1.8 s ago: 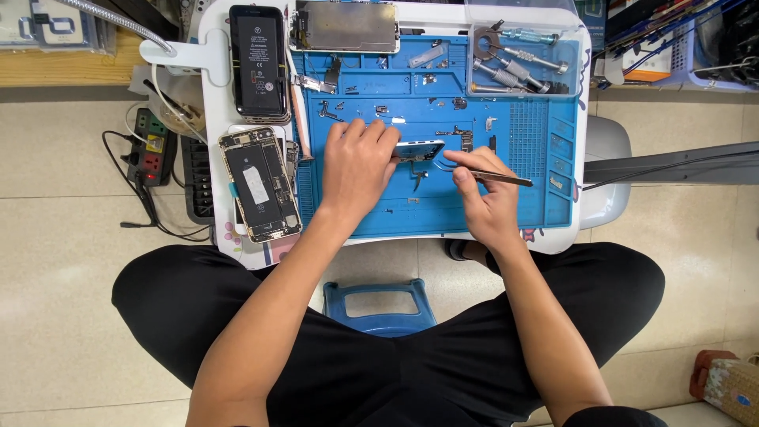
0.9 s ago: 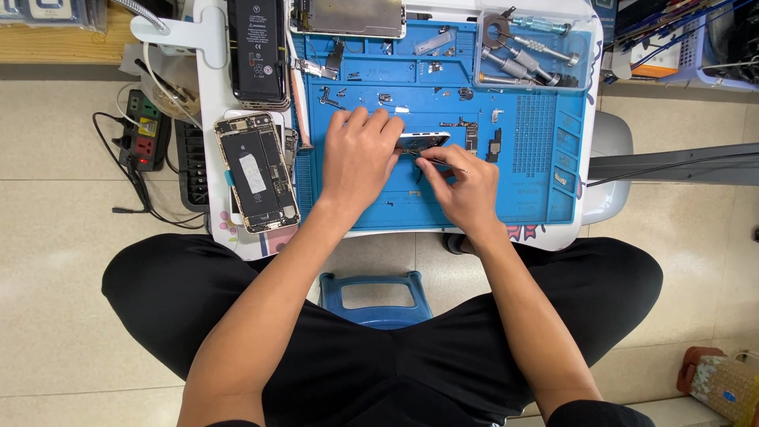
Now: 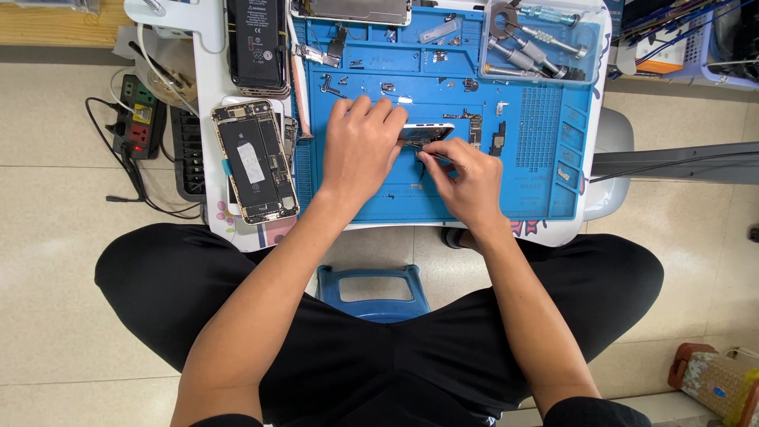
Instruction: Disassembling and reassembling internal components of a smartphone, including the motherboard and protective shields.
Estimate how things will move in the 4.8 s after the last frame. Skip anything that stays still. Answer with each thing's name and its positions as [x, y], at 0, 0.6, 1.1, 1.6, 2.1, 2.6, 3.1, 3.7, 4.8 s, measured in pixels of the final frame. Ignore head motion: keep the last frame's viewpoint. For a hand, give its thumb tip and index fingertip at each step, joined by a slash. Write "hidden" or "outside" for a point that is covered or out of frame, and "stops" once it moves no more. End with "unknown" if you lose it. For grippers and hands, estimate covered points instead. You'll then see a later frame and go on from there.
curved metal tweezers: [441, 158] [440, 158] [441, 159] [439, 158] [443, 158] [466, 152] [459, 152] stops
left hand: [398, 142]/[400, 120] [398, 141]/[400, 120] [398, 141]/[400, 120] [399, 142]/[401, 119] [399, 141]/[401, 118] [380, 133]/[413, 122] [400, 159]/[405, 151] [400, 151]/[401, 148] [400, 152]/[396, 153]
right hand: [426, 151]/[423, 148] [426, 152]/[423, 149] [424, 153]/[422, 153] [425, 152]/[421, 151] [427, 153]/[423, 153] [443, 150]/[440, 155] [438, 150]/[435, 150] [426, 153]/[422, 153] [429, 149]/[425, 149]

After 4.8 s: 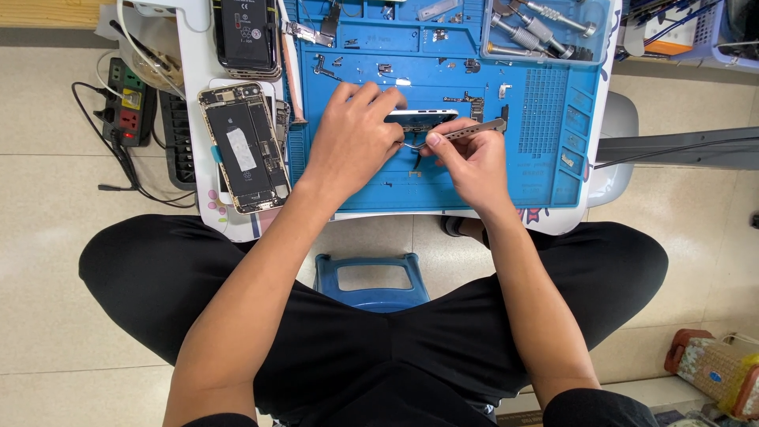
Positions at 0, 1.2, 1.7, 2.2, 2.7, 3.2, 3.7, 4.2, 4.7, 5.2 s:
curved metal tweezers: [455, 135] [448, 174] [444, 173] [443, 172] [589, 114] [582, 109] [584, 109] [456, 145] [449, 150] [506, 80]
small black flex cable: [419, 155] [419, 155] [419, 155] [419, 155] [419, 155] [419, 155] [419, 155] [419, 155] [424, 156] [439, 88]
left hand: [398, 138]/[394, 139] [390, 117]/[387, 135] [392, 121]/[388, 135] [392, 120]/[390, 134] [399, 136]/[396, 133] [399, 134]/[395, 133] [400, 134]/[396, 133] [399, 134]/[394, 133] [397, 134]/[392, 133] [379, 125]/[386, 148]
right hand: [428, 134]/[425, 134] [430, 177]/[433, 177] [426, 175]/[428, 176] [426, 175]/[427, 176] [562, 102]/[559, 104] [565, 103]/[563, 104] [565, 98]/[562, 101] [441, 142]/[437, 139] [436, 140]/[427, 144] [468, 70]/[468, 67]

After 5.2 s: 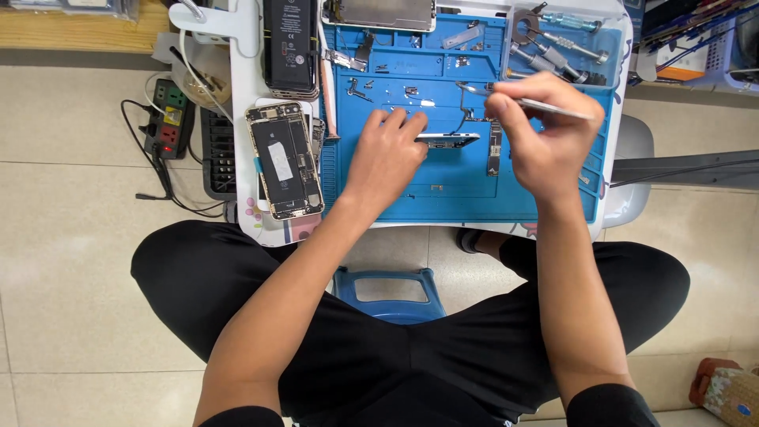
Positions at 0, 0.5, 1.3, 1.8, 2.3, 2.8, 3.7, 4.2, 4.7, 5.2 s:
silver phone back housing: [434, 140] [431, 144] [431, 143] [428, 141] [417, 140] [417, 142] [436, 113] [442, 114] [418, 127] [405, 114]
curved metal tweezers: [528, 102] [394, 72] [395, 39] [495, 134] [486, 139] [485, 142] [511, 128] [533, 123] [513, 135] [542, 140]
small black flex cable: [464, 109] [360, 100] [353, 95] [353, 95] [353, 95] [353, 95] [353, 95] [353, 95] [353, 95] hidden
left hand: [405, 142]/[412, 163] [407, 147]/[413, 162] [406, 146]/[410, 161] [426, 159]/[419, 158] [408, 107]/[410, 98] [358, 109]/[346, 101] [408, 101]/[369, 64] [429, 140]/[410, 131] [433, 145]/[429, 137] [420, 135]/[416, 131]
right hand: [493, 93]/[493, 90] [372, 81]/[381, 101] [380, 51]/[381, 61] [469, 137]/[468, 128] [475, 134]/[469, 140] [478, 139]/[470, 143] [492, 123]/[496, 130] [503, 116]/[520, 124] [480, 130]/[498, 139] [540, 135]/[511, 103]

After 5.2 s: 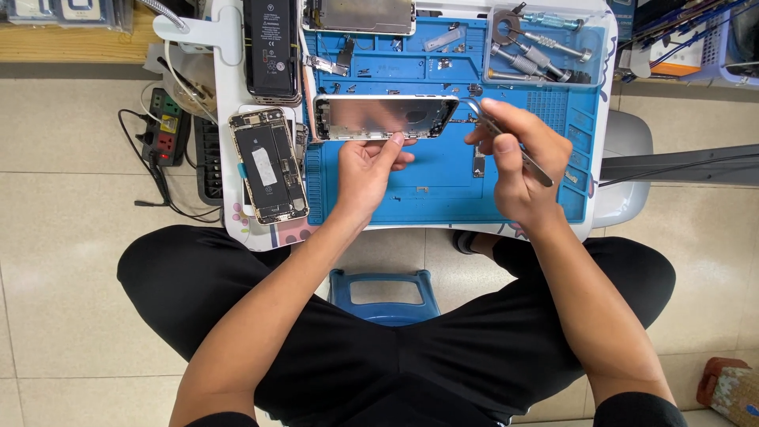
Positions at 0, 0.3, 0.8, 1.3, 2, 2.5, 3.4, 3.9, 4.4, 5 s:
silver phone back housing: [385, 117] [379, 108] [384, 104] [384, 105] [385, 103] [386, 104] [312, 65] [281, 51] [303, 59] [420, 111]
curved metal tweezers: [510, 142] [476, 150] [473, 148] [473, 148] [473, 146] [471, 146] [484, 122] [371, 121] [441, 130] [536, 134]
left hand: [401, 139]/[398, 134] [400, 137]/[399, 137] [402, 139]/[399, 140] [403, 138]/[400, 139] [403, 138]/[399, 139] [404, 138]/[403, 137] [347, 102]/[343, 97] [331, 95]/[314, 71] [344, 93]/[333, 78] [442, 162]/[434, 138]
right hand: [506, 137]/[479, 105] [447, 145]/[442, 136] [439, 145]/[434, 143] [437, 144]/[433, 143] [437, 143]/[436, 141] [436, 142]/[433, 142] [453, 118]/[450, 112] [347, 112]/[346, 109] [417, 115]/[402, 111] [486, 118]/[504, 112]

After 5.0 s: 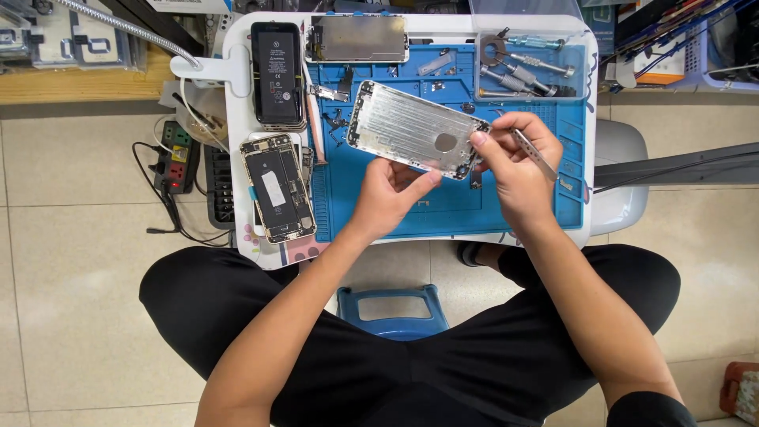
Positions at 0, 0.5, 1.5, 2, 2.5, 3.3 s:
silver phone back housing: [416, 130] [468, 131] [424, 233] [426, 219] [431, 214] [379, 183]
curved metal tweezers: [525, 146] [595, 135] [471, 182] [489, 163] [499, 156] hidden
left hand: [439, 176]/[431, 155] [407, 225]/[423, 224] [436, 227]/[433, 201] [377, 167]/[387, 166] [407, 169]/[426, 186] [362, 172]/[372, 153]
right hand: [478, 134]/[494, 127] [536, 118]/[555, 113] [428, 189]/[431, 182] [440, 162]/[449, 152] [448, 156]/[458, 147] [612, 101]/[606, 84]

